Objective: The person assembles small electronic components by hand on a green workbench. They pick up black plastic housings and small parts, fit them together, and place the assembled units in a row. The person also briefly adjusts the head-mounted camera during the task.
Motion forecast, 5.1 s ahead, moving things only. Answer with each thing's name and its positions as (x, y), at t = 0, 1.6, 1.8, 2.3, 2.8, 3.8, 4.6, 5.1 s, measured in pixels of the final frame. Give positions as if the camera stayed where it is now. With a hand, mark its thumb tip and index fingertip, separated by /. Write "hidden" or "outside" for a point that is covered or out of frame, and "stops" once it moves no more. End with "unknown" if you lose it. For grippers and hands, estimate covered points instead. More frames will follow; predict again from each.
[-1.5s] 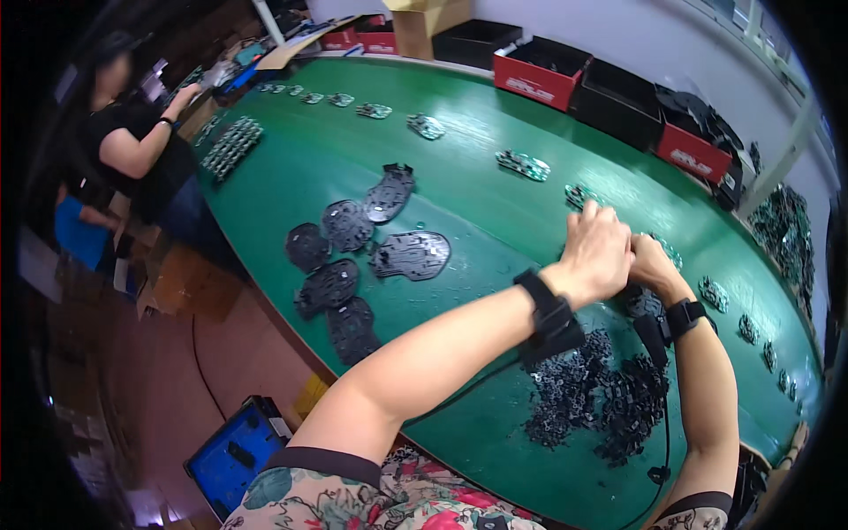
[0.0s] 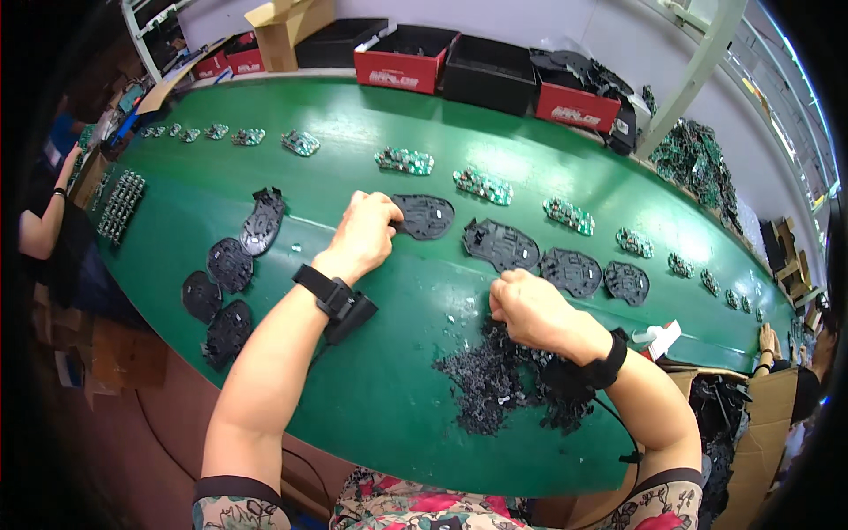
black plastic mouse housing: (420, 216) (432, 228) (432, 228) (432, 228) (432, 228) (461, 246) (470, 251) (466, 253)
left hand: (389, 234)/(397, 221) (422, 317)/(426, 296) (432, 308)/(435, 294) (436, 304)/(430, 306) (443, 303)/(442, 300) (466, 228)/(461, 223) (472, 231)/(467, 228) (472, 227)/(470, 224)
right hand: (500, 314)/(503, 308) (485, 308)/(479, 301) (453, 317)/(448, 307) (452, 321)/(445, 301) (455, 299)/(453, 287) (482, 230)/(486, 223) (492, 233)/(492, 228) (489, 228)/(493, 222)

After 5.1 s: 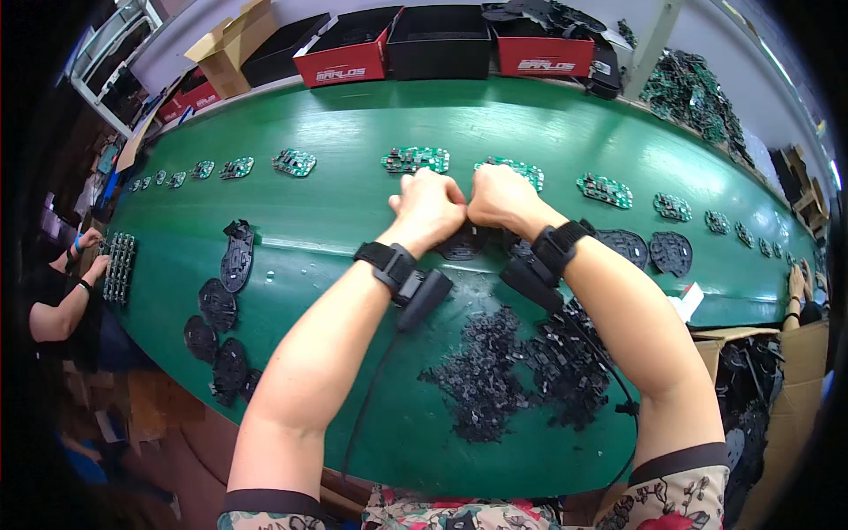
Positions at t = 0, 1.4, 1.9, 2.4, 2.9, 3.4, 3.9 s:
black plastic mouse housing: (460, 240) (473, 230) (473, 230) (473, 230) (486, 234) stops
black plastic mouse housing: hidden (358, 345) (365, 327) (342, 322) (327, 320) (404, 226) (413, 223)
left hand: (460, 211)/(458, 209) (379, 396)/(366, 366) (389, 383)/(372, 342) (375, 376)/(360, 360) (322, 364)/(312, 345) (379, 245)/(382, 231) (381, 240)/(385, 230)
right hand: (479, 209)/(484, 201) (572, 321)/(555, 311) (564, 325)/(556, 314) (512, 221)/(513, 220) (499, 217)/(508, 210) (511, 214)/(510, 212) (500, 297)/(497, 290)

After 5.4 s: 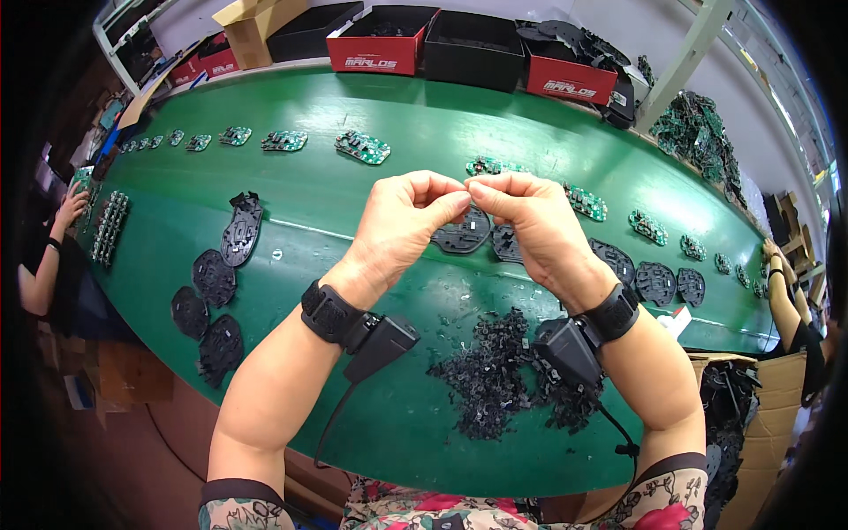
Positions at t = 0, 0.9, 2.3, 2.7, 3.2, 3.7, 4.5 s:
black plastic mouse housing: (458, 229) (470, 234) (486, 238) stops
black plastic mouse housing: (241, 229) (241, 229) (241, 229) (252, 223) (382, 199) (403, 208) (412, 219)
left hand: (467, 196)/(466, 193) (468, 213)/(469, 212) (411, 191)/(401, 179) (265, 212)/(258, 186) (359, 197)/(341, 185) (378, 212)/(362, 198) (397, 207)/(391, 189)
right hand: (475, 185)/(470, 187) (487, 217)/(492, 212) (516, 206)/(520, 201) (555, 291)/(557, 284) (552, 321)/(552, 307) (546, 326)/(543, 319) (441, 194)/(442, 194)

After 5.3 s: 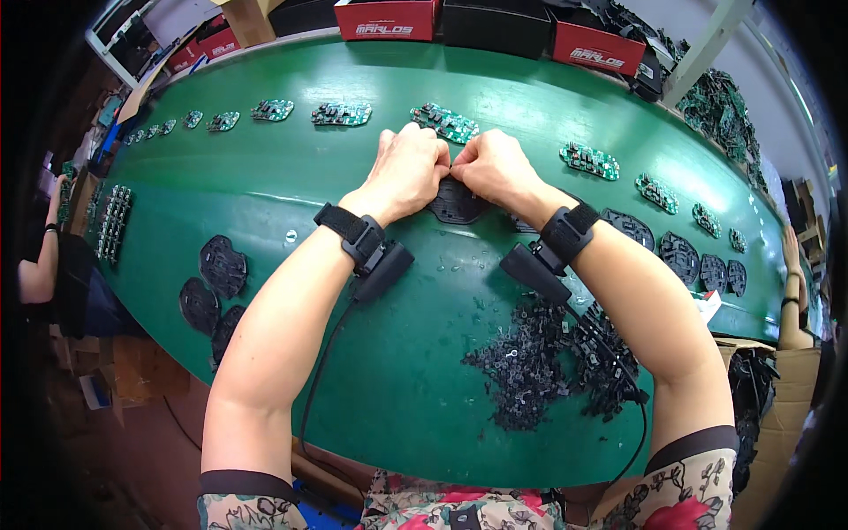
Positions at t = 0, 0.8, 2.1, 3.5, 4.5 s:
black plastic mouse housing: (453, 199) (461, 199) (483, 202) (501, 206) (523, 215)
left hand: (443, 170)/(438, 170) (452, 174)/(450, 168) (472, 187)/(468, 185) (488, 191)/(492, 187) (509, 163)/(517, 166)
right hand: (461, 172)/(457, 173) (474, 171)/(475, 167) (566, 282)/(566, 277) unknown

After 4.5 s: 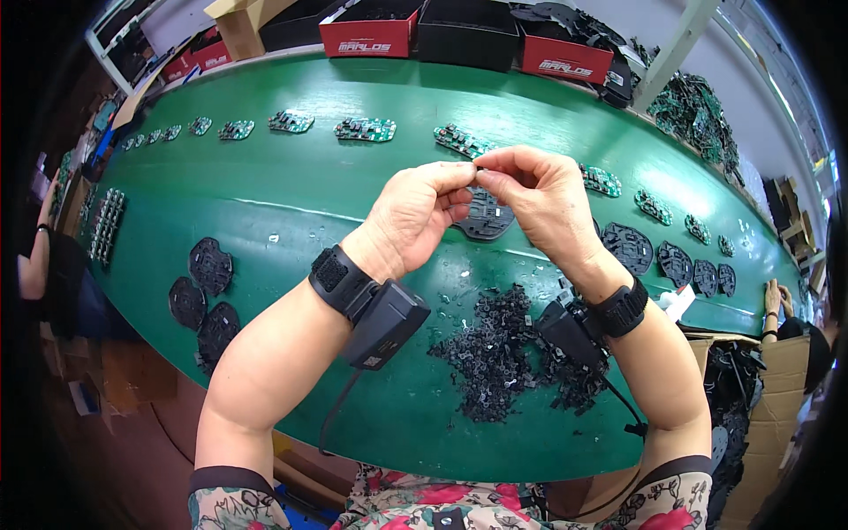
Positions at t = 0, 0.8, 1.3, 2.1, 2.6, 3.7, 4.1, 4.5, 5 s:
black plastic mouse housing: (481, 213) (483, 212) (489, 210) (489, 210) (489, 210) (512, 224) (515, 228) (518, 232) (528, 230)
left hand: (466, 167)/(475, 169) (450, 221)/(454, 196) (469, 287)/(475, 278) (489, 283)/(499, 277) (482, 282)/(478, 275) (527, 202)/(523, 198) (525, 208)/(521, 205) (529, 207)/(521, 201) (532, 207)/(526, 209)
right hand: (486, 172)/(481, 167) (491, 193)/(494, 178) (516, 182)/(518, 176) (532, 258)/(534, 256) (494, 273)/(477, 283) (557, 199)/(557, 197) (549, 214)/(543, 210) (552, 213)/(545, 209) (557, 215)/(552, 211)

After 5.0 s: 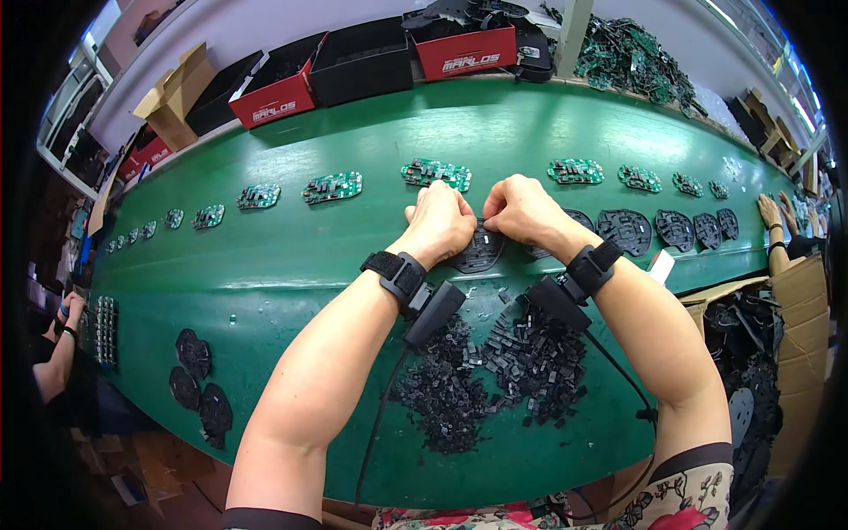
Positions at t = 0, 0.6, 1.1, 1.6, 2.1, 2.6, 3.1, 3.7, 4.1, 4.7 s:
black plastic mouse housing: (472, 246) (478, 247) (479, 246) (463, 267) stops
black plastic mouse housing: (193, 354) (193, 354) (193, 354) (193, 354) (208, 331) (359, 240) (394, 245) stops
left hand: (468, 222)/(463, 225) (473, 220)/(466, 223) (477, 212)/(476, 213) (239, 367)/(228, 359) (252, 344)/(230, 321) (350, 276)/(348, 261) (361, 271)/(378, 255) (389, 297)/(395, 283) (416, 312)/(417, 293) (441, 297)/(436, 296)
right hand: (496, 222)/(491, 219) (495, 225)/(497, 218) (502, 211)/(507, 210) (514, 231)/(522, 226) (467, 309)/(477, 299) (476, 303)/(474, 297) (481, 311)/(476, 307) (480, 311)/(481, 305) (481, 311)/(479, 306) (465, 301)/(465, 294)

